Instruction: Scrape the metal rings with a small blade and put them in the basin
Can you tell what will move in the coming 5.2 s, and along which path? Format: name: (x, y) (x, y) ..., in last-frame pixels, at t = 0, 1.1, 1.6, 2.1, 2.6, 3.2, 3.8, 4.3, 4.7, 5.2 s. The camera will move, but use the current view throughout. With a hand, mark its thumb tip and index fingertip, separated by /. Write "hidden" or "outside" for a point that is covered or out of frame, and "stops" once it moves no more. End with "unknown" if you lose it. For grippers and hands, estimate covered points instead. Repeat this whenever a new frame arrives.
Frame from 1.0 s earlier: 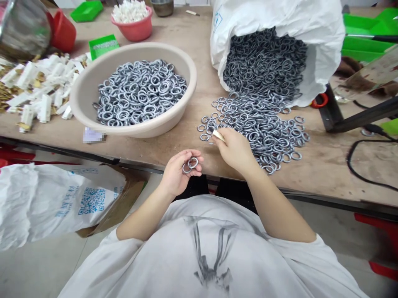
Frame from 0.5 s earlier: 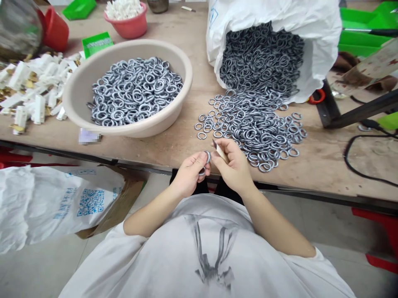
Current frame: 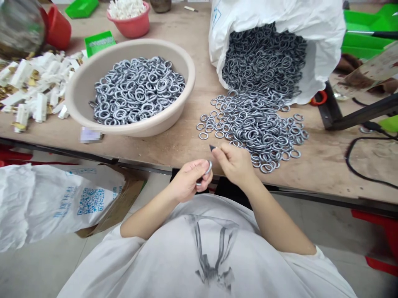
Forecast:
small blade with cream handle: (215, 149) (220, 154) (210, 165) (220, 144) (209, 126) (314, 158) (299, 159) (304, 154) (306, 153) (309, 155)
bunch of metal rings: (204, 173) hidden (202, 167) (208, 169) (189, 155) (188, 145) (191, 152) (189, 144) (200, 148) (218, 154)
metal ring: hidden (212, 153) (204, 157) (210, 167) hidden hidden hidden hidden hidden hidden
left hand: (211, 159)/(204, 176) (216, 154)/(210, 164) (206, 149)/(202, 164) (210, 155)/(204, 173) (198, 141)/(200, 147) (198, 141)/(196, 147) (201, 146)/(199, 154) (200, 141)/(197, 147) stops
right hand: (211, 150)/(218, 162) (209, 152)/(210, 157) (206, 166)/(215, 174) (216, 147)/(220, 157) (211, 128)/(211, 130) (306, 153)/(300, 155) (295, 156)/(287, 162) (300, 151)/(292, 159) (301, 151)/(296, 161) (305, 151)/(298, 160)

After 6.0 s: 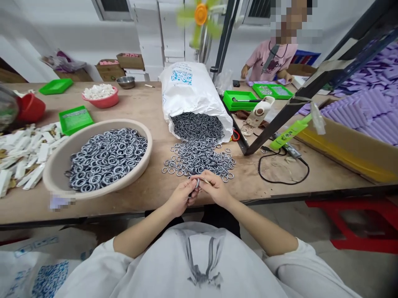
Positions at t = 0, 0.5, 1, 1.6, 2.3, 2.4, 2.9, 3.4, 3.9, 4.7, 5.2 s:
small blade with cream handle: (204, 180) (200, 176) (195, 179) (194, 178) (196, 158) (195, 169) (195, 174) (198, 171) (194, 176) (192, 159) (199, 170)
bunch of metal rings: (192, 193) (191, 187) (188, 185) (186, 185) (180, 186) (183, 186) (185, 186) (187, 181) (187, 184) (176, 186) (187, 184)
metal ring: (197, 183) (194, 175) (190, 173) (189, 175) hidden hidden hidden hidden hidden hidden hidden
left hand: (198, 180)/(196, 189) (194, 171)/(194, 181) (191, 167)/(189, 178) (190, 171)/(188, 183) (184, 172)/(185, 179) (186, 170)/(185, 179) (188, 170)/(188, 181) (191, 165)/(190, 177) (192, 168)/(189, 177) (181, 173)/(184, 176) (191, 169)/(191, 177)
right hand: (197, 182)/(190, 182) (193, 176)/(189, 179) (190, 180)/(198, 186) (194, 173)/(199, 183) (192, 160)/(193, 162) (189, 168)/(190, 171) (188, 177)/(188, 174) (193, 170)/(195, 177) (191, 178)/(193, 186) (191, 160)/(192, 163) (192, 170)/(189, 172)

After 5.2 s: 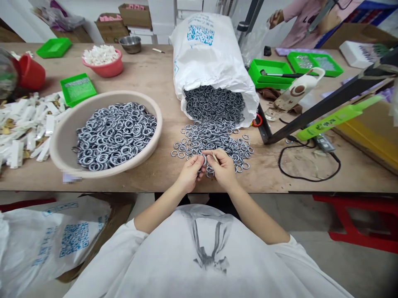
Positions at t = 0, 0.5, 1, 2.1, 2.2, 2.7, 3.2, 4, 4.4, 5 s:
small blade with cream handle: (215, 157) (208, 166) (214, 148) (211, 161) (213, 157) (207, 169) (200, 149) (213, 154) (210, 158) (205, 168)
bunch of metal rings: (200, 171) (197, 172) (197, 172) (198, 177) (197, 175) (195, 176) (184, 173) (202, 174) (196, 173) (195, 176)
metal ring: (204, 159) (202, 162) (201, 168) hidden hidden hidden hidden hidden hidden hidden
left hand: (206, 156)/(203, 164) (202, 157)/(199, 167) (202, 165)/(200, 175) (206, 159)/(206, 164) (204, 158)/(203, 166) (203, 159)/(199, 166) (190, 163)/(193, 164) (209, 160)/(206, 171) (205, 158)/(201, 168) (204, 161)/(200, 169)
right hand: (206, 157)/(202, 158) (205, 166)/(208, 174) (207, 149)/(211, 153) (204, 162)/(197, 162) (205, 160)/(200, 162) (199, 171)/(208, 178) (198, 151)/(201, 151) (204, 151)/(207, 161) (204, 159)/(206, 164) (200, 169)/(206, 176)

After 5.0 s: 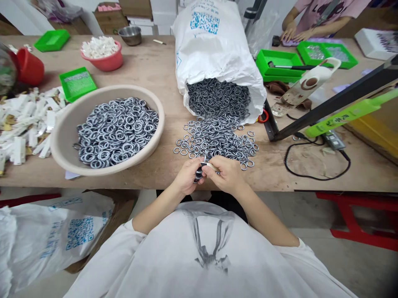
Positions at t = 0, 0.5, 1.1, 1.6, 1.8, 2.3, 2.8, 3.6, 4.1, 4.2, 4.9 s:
small blade with cream handle: (209, 166) (200, 149) (201, 153) (202, 162) (201, 164) (175, 152) (205, 155) (206, 167) (207, 168) (207, 166) (226, 152)
bunch of metal rings: (198, 174) (183, 177) (184, 171) (191, 174) (190, 175) (174, 180) (191, 174) (193, 175) (193, 176) (193, 174) hidden
metal ring: (205, 161) (188, 166) hidden hidden hidden hidden hidden hidden hidden hidden hidden
metal ring: (177, 150) (177, 150) (177, 150) (177, 150) (177, 150) (185, 156) (196, 163) (198, 161) (199, 162) (198, 162) hidden
left hand: (208, 159)/(204, 167) (192, 166)/(190, 172) (187, 155)/(188, 161) (198, 157)/(195, 164) (199, 161)/(195, 169) (179, 169)/(182, 168) (197, 160)/(200, 166) (202, 158)/(199, 164) (201, 160)/(198, 164) (202, 160)/(199, 164) (131, 122)/(124, 114)
right hand: (204, 167)/(210, 174) (194, 149)/(199, 151) (190, 151)/(192, 159) (198, 163)/(205, 172) (198, 162)/(206, 173) (175, 154)/(177, 150) (195, 156)/(198, 162) (198, 168)/(205, 171) (197, 168)/(207, 174) (198, 166)/(209, 174) (221, 151)/(231, 163)

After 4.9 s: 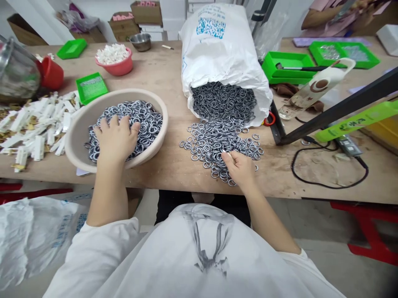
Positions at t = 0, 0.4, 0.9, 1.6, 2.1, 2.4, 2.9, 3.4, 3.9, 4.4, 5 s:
small blade with cream handle: (228, 155) (233, 160) (218, 159) (222, 163) (220, 166) (217, 166) (210, 169) (210, 172) (215, 169) (215, 174) (217, 157)
small bunch of metal rings: (185, 144) (187, 145) (206, 159) (205, 160) (205, 162) (206, 163) (203, 165) (203, 168) (200, 163) (202, 166) (207, 180)
left hand: (137, 124)/(130, 116) (188, 147)/(190, 143) (208, 158)/(209, 157) (206, 159)/(207, 158) (206, 161)/(207, 160) (206, 162)/(207, 160) (205, 163)/(206, 163) (207, 168)/(208, 168) (203, 158)/(206, 161) (208, 164)/(204, 171) (208, 177)/(204, 183)
right hand: (223, 153)/(233, 166) (226, 157)/(236, 170) (208, 159)/(209, 160) (210, 160)/(210, 162) (205, 166)/(207, 160) (203, 168)/(204, 161) (206, 171)/(215, 178) (206, 170)/(218, 179) (200, 173)/(200, 161) (206, 175)/(215, 179) (212, 159)/(222, 170)

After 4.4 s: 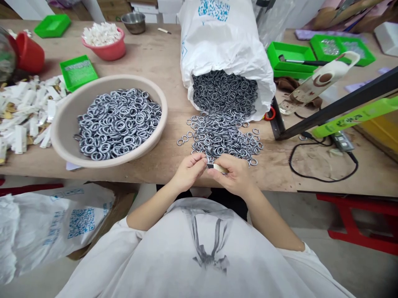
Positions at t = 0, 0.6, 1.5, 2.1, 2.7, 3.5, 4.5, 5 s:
small blade with cream handle: (217, 168) (219, 151) (206, 153) (206, 160) (203, 164) (191, 143) (201, 162) (198, 165)
small bunch of metal rings: (205, 161) (209, 175) (201, 170) (196, 167) (194, 170) hidden (193, 167) (191, 169)
metal ring: hidden hidden hidden hidden hidden (187, 153) (195, 157) (193, 161)
left hand: (211, 158)/(206, 166) (211, 171)/(205, 178) unknown
right hand: (208, 169)/(216, 173) (214, 153)/(223, 164) (194, 153)/(198, 160) (200, 161)/(204, 164) (198, 166)/(203, 171) (183, 145)/(187, 150) (198, 165)/(206, 173) (194, 164)/(205, 174)

